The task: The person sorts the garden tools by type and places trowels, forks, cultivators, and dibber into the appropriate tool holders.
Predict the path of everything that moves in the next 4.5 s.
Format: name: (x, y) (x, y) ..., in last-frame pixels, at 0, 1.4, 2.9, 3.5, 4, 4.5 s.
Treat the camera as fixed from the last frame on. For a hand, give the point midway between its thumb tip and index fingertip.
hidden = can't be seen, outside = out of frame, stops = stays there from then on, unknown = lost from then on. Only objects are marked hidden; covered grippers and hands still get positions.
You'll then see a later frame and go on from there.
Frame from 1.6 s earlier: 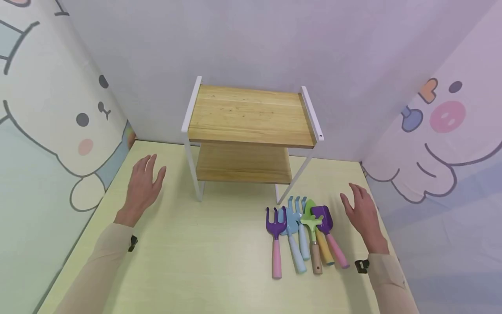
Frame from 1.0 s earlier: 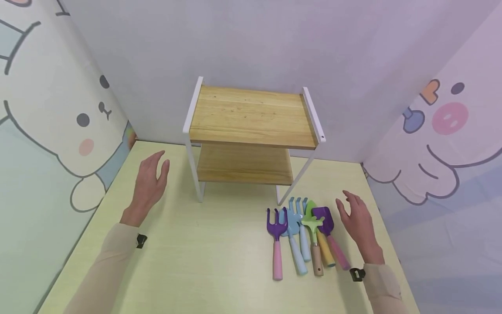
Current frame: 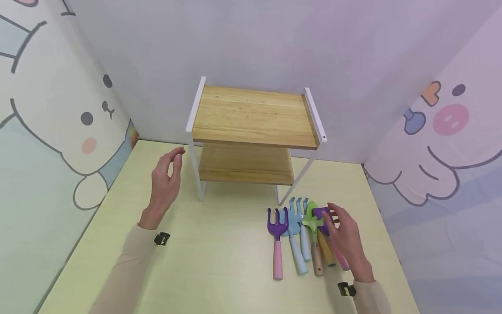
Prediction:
purple garden fork with pink handle: (278, 242) (278, 242) (280, 242) (283, 242) (286, 238) (287, 233)
left hand: (178, 153) (193, 154) stops
right hand: (328, 212) (289, 238) (280, 253) (284, 252) (287, 248) (287, 244)

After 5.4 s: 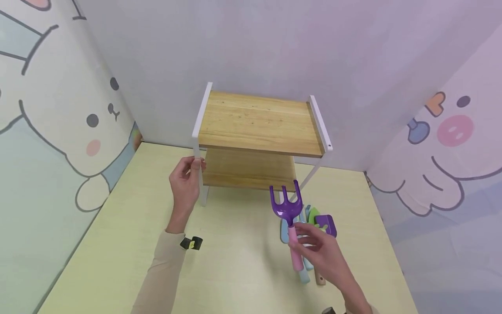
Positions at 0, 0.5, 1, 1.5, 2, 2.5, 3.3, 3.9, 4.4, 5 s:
purple garden fork with pink handle: (292, 229) (290, 218) (287, 207) (281, 194) (276, 177) (271, 162) (262, 138) (251, 125) (242, 120) (234, 118)
right hand: (293, 239) (291, 231) (288, 218) (283, 206) (280, 190) (275, 173) (264, 146) (252, 131) (243, 124) (232, 121)

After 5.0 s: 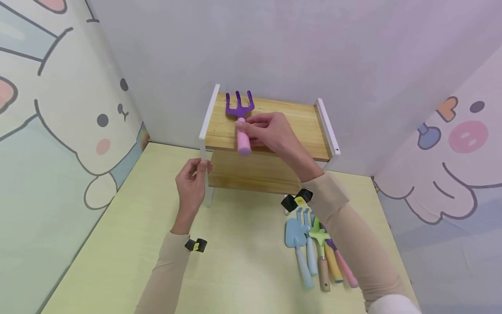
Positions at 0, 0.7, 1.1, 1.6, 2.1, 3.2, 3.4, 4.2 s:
right hand: (239, 122) (234, 119) (234, 118) (238, 116) (244, 122) (256, 141) (256, 149) (267, 177)

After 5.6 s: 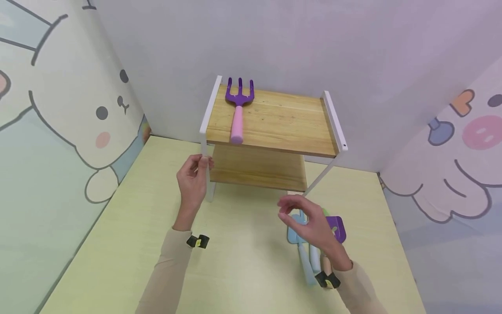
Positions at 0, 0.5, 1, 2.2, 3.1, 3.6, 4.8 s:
light blue trowel: (301, 249) (301, 249) (301, 249) (301, 249) (296, 246) (294, 245) (292, 241)
right hand: (281, 211) (285, 224) (290, 236) (300, 254) (299, 260) (297, 259) (295, 256)

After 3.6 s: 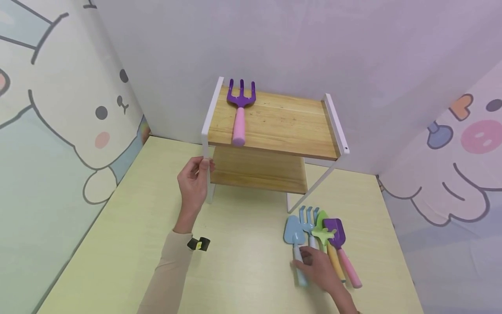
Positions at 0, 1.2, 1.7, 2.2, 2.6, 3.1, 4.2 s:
light blue trowel: (296, 248) (294, 244) (293, 237) (290, 226) (289, 216) (286, 205) (273, 180)
right hand: (297, 261) (295, 258) (294, 252) (292, 239) (291, 229) (287, 217) (273, 190)

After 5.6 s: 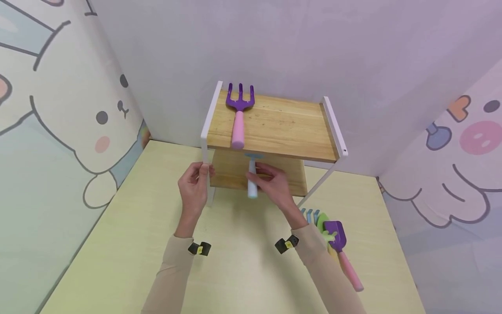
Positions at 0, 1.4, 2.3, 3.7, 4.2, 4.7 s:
light blue trowel: (253, 166) (236, 160) stops
right hand: (250, 171) (232, 163) (231, 157) (247, 166) (252, 171) (264, 179)

